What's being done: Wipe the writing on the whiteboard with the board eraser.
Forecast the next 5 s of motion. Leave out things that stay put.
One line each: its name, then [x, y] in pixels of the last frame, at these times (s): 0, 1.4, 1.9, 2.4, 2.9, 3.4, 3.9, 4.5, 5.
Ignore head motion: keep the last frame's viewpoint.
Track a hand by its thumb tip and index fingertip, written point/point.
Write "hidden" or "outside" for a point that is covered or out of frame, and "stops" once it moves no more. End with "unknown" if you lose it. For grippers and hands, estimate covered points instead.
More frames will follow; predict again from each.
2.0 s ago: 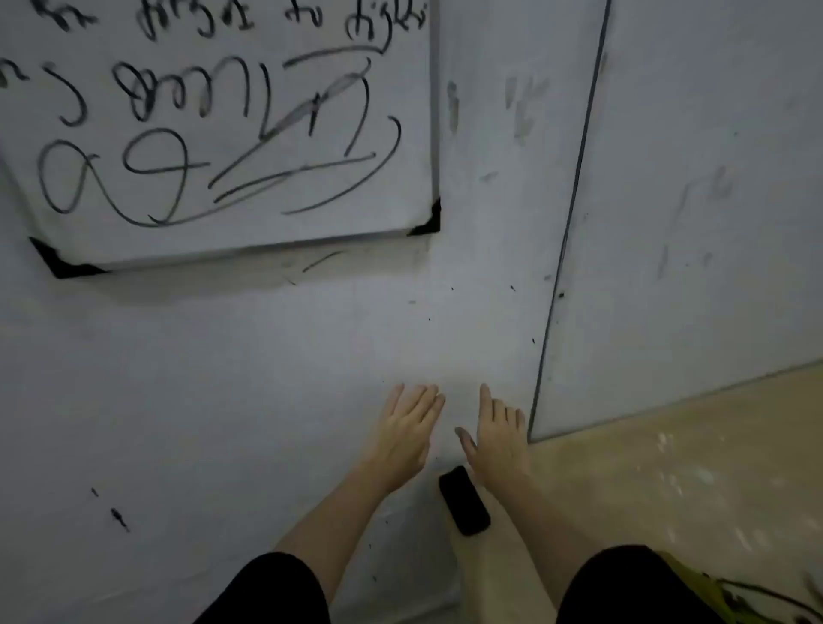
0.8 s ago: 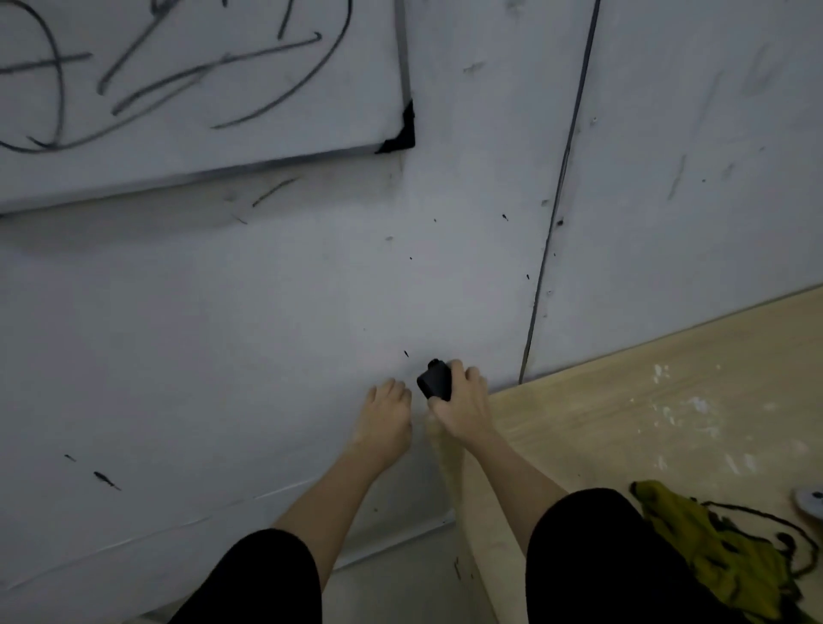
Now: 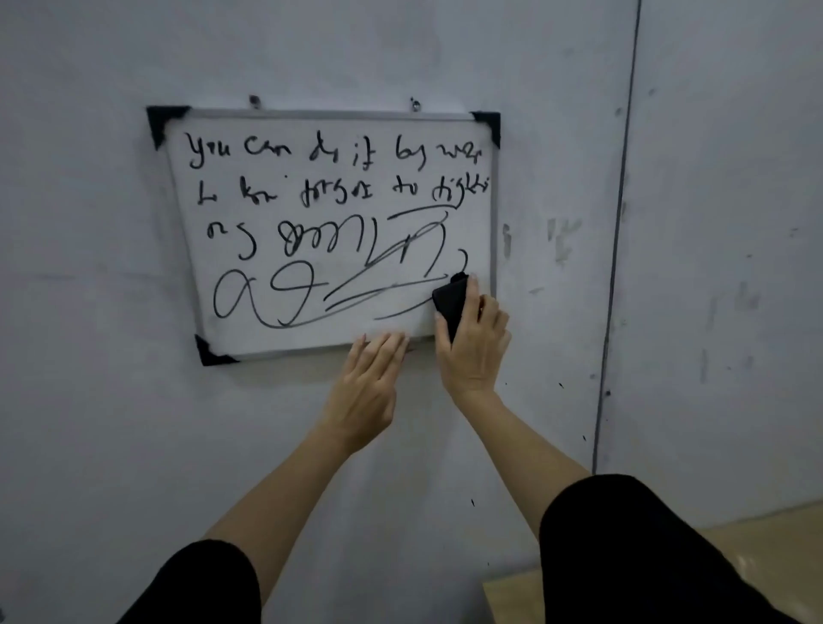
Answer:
black board eraser: [455, 304] [473, 252] [452, 256] [428, 271] [398, 292] [370, 312] [360, 324] [415, 312] [386, 287]
left hand: [383, 383]/[400, 339] [363, 376]/[392, 341] [362, 367]/[390, 335] [344, 364]/[382, 335] [340, 363]/[377, 336] [331, 365]/[362, 347] [307, 360]/[343, 342] [304, 367]/[342, 340] [269, 356]/[300, 332]
right hand: [438, 319]/[475, 283] [458, 269]/[479, 234] [440, 270]/[452, 234] [424, 287]/[424, 252] [392, 306]/[393, 276] [366, 324]/[366, 295] [359, 334]/[363, 308] [413, 315]/[430, 292] [382, 292]/[400, 268]

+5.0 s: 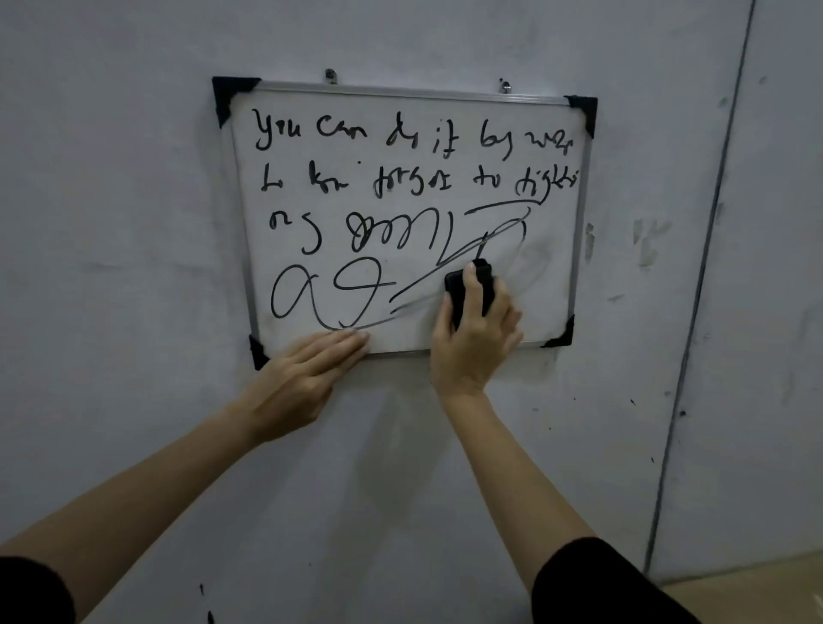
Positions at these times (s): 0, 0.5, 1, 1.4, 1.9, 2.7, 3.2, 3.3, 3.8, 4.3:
black board eraser: [469, 291] [429, 286] [396, 292] [380, 294] [398, 272] [360, 276] [325, 267] [319, 265] [292, 281] [281, 304]
left hand: [327, 363]/[362, 338] [294, 358]/[320, 340] [287, 357]/[315, 341] [281, 356]/[311, 344] [280, 337]/[246, 274] [294, 350]/[249, 269] [295, 360]/[251, 269] [297, 361]/[251, 269] [296, 358]/[235, 274] [294, 354]/[238, 277]
right hand: [452, 295]/[474, 269] [409, 293]/[429, 265] [378, 296]/[394, 269] [371, 306]/[375, 275] [384, 280]/[397, 250] [351, 289]/[350, 257] [329, 280]/[312, 247] [318, 277]/[305, 242] [302, 293]/[275, 264] [290, 316]/[263, 289]

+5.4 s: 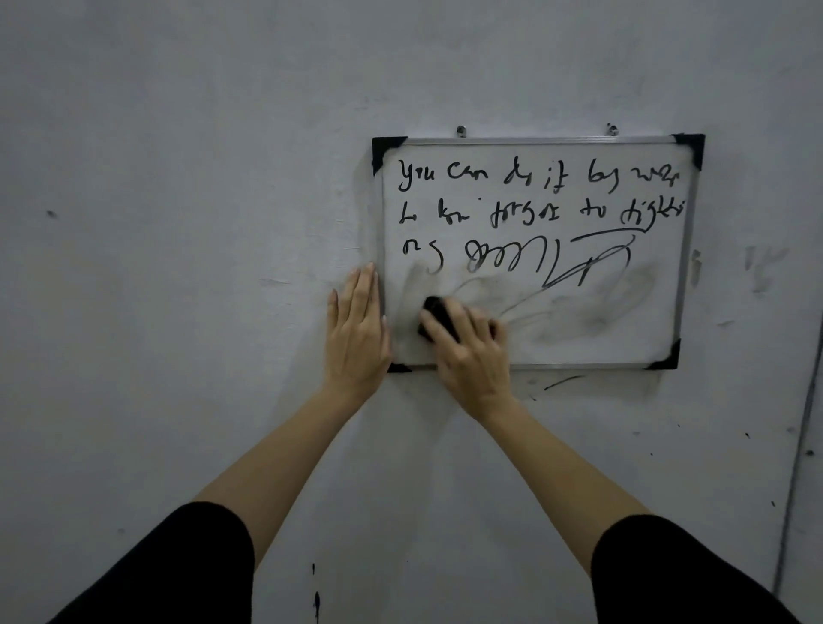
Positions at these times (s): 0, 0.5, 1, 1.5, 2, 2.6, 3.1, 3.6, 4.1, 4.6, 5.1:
black board eraser: [441, 322] [445, 300] [445, 289] [439, 281] [456, 262] [462, 257] [437, 257] [438, 240] [437, 219] [425, 195] [421, 181]
left hand: [379, 316]/[369, 273] [382, 290]/[367, 259] [380, 287]/[367, 262] [377, 278]/[367, 275] [380, 266]/[365, 270] [376, 256]/[367, 266] [374, 253]/[367, 266] [372, 254]/[367, 265] [372, 258]/[366, 269] [372, 247]/[364, 258] [374, 230]/[365, 242]
right hand: [444, 335]/[431, 309] [436, 307]/[443, 282] [432, 293]/[441, 271] [431, 293]/[436, 261] [438, 269]/[452, 242] [449, 267]/[462, 240] [430, 268]/[432, 238] [430, 254]/[432, 222] [433, 235]/[430, 204] [422, 212]/[422, 179] [420, 202]/[417, 167]

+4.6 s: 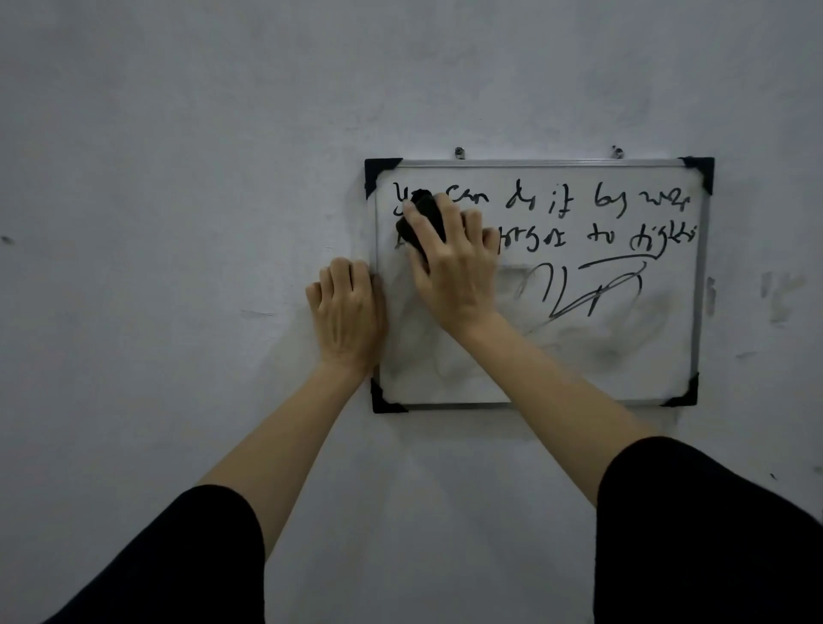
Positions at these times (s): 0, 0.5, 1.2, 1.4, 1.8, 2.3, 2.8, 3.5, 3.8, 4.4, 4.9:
black board eraser: [422, 220] [418, 205] [423, 237] [465, 221] [509, 221] [527, 231] [501, 243] [563, 241] [474, 246] [436, 247] [561, 267]
left hand: [365, 275]/[356, 287] [366, 258]/[357, 270] [363, 268]/[357, 278] [366, 266]/[359, 278] [366, 266]/[359, 279] [364, 271]/[359, 280] [360, 274]/[359, 281] [363, 272]/[360, 279] [363, 271]/[360, 280] [351, 278]/[359, 288] [361, 276]/[361, 289]
right hand: [418, 238]/[419, 203] [417, 227]/[413, 191] [421, 255]/[421, 221] [446, 230]/[465, 202] [490, 222]/[511, 199] [506, 234]/[527, 209] [485, 249]/[503, 221] [543, 245]/[564, 221] [458, 251]/[477, 227] [423, 261]/[439, 230] [533, 267]/[563, 248]

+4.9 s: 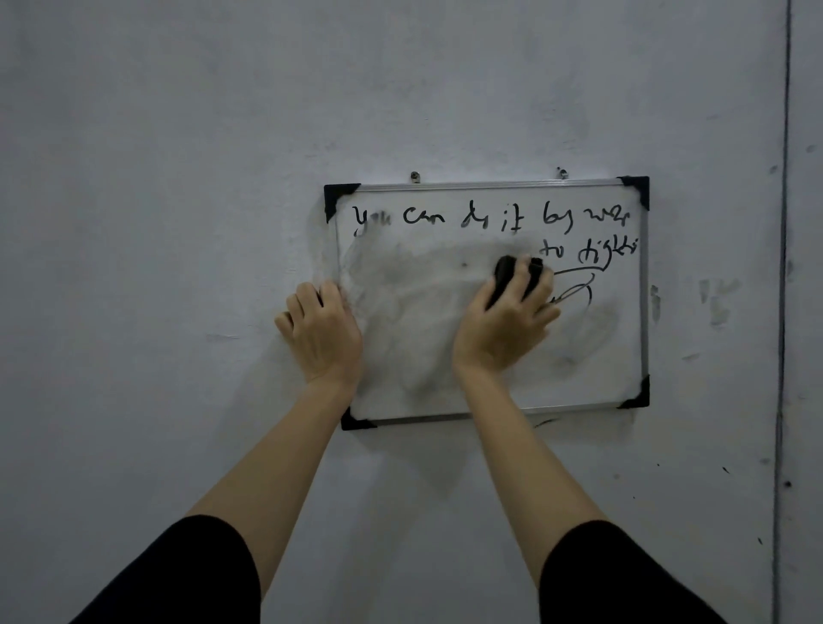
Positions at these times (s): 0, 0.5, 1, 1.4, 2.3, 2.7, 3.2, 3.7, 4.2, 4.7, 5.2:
black board eraser: [516, 280] [508, 290] [416, 306] [529, 309] [465, 321] [529, 315] [464, 345] [539, 335] [533, 359] [413, 373] [498, 378]
left hand: [326, 295]/[325, 308] [324, 295]/[324, 309] [326, 302]/[324, 317] [326, 310]/[327, 324] [329, 328]/[327, 340] [328, 330]/[326, 341] [330, 337]/[327, 345] [330, 339]/[329, 345] [331, 356]/[326, 367] [335, 364]/[329, 377] [334, 369]/[330, 379]
right hand: [490, 282]/[517, 263] [495, 296]/[512, 273] [405, 319]/[414, 290] [504, 310]/[534, 291] [442, 323]/[463, 300] [513, 320]/[531, 294] [448, 354]/[458, 326] [515, 332]/[539, 313] [516, 360]/[532, 340] [405, 384]/[409, 355] [474, 375]/[499, 357]

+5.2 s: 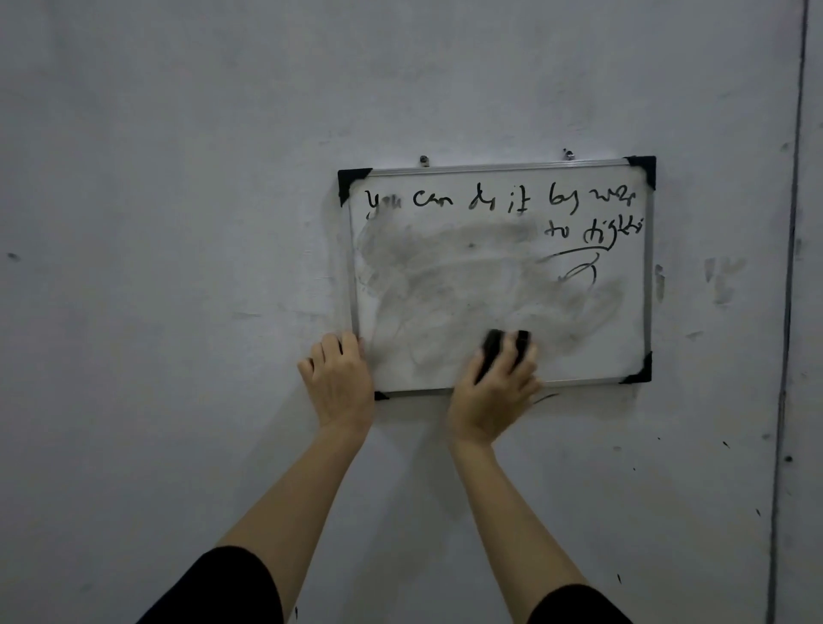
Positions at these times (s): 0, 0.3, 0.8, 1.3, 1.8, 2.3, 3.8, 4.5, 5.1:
black board eraser: [503, 354] [422, 373] [405, 371] [404, 363] [410, 288] [379, 238] [403, 202] [432, 203] [371, 202]
left hand: [348, 345]/[344, 355] [349, 351]/[345, 363] [351, 352]/[347, 361] [346, 358]/[347, 362] [347, 339]/[345, 353] [332, 268]/[329, 282] [341, 218]/[333, 230] [341, 224]/[333, 232] [341, 234]/[332, 241]
right hand: [480, 351]/[504, 334] [415, 382]/[420, 357] [392, 380]/[399, 355] [393, 371]/[401, 343] [403, 307]/[404, 275] [384, 257]/[369, 226] [382, 208]/[401, 188] [408, 207]/[430, 187] [365, 222]/[362, 189]

